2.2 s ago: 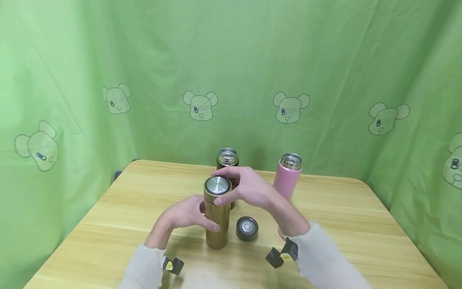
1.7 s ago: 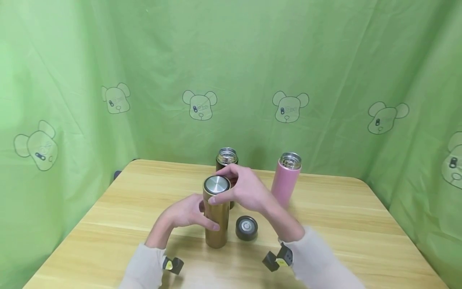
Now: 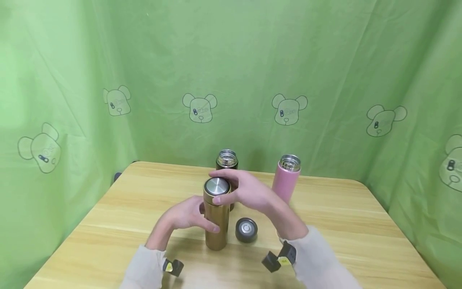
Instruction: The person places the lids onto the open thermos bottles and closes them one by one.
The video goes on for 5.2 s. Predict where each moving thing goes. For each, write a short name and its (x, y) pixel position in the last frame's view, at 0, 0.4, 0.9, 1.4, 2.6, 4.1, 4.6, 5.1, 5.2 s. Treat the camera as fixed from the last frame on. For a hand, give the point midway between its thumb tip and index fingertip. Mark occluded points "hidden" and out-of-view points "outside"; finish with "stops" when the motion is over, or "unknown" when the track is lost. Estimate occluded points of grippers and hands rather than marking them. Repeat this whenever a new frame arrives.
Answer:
right hand: (222, 186) (223, 187) (221, 186) (222, 187) (223, 187) (223, 185) (223, 184) (229, 180) (232, 180)

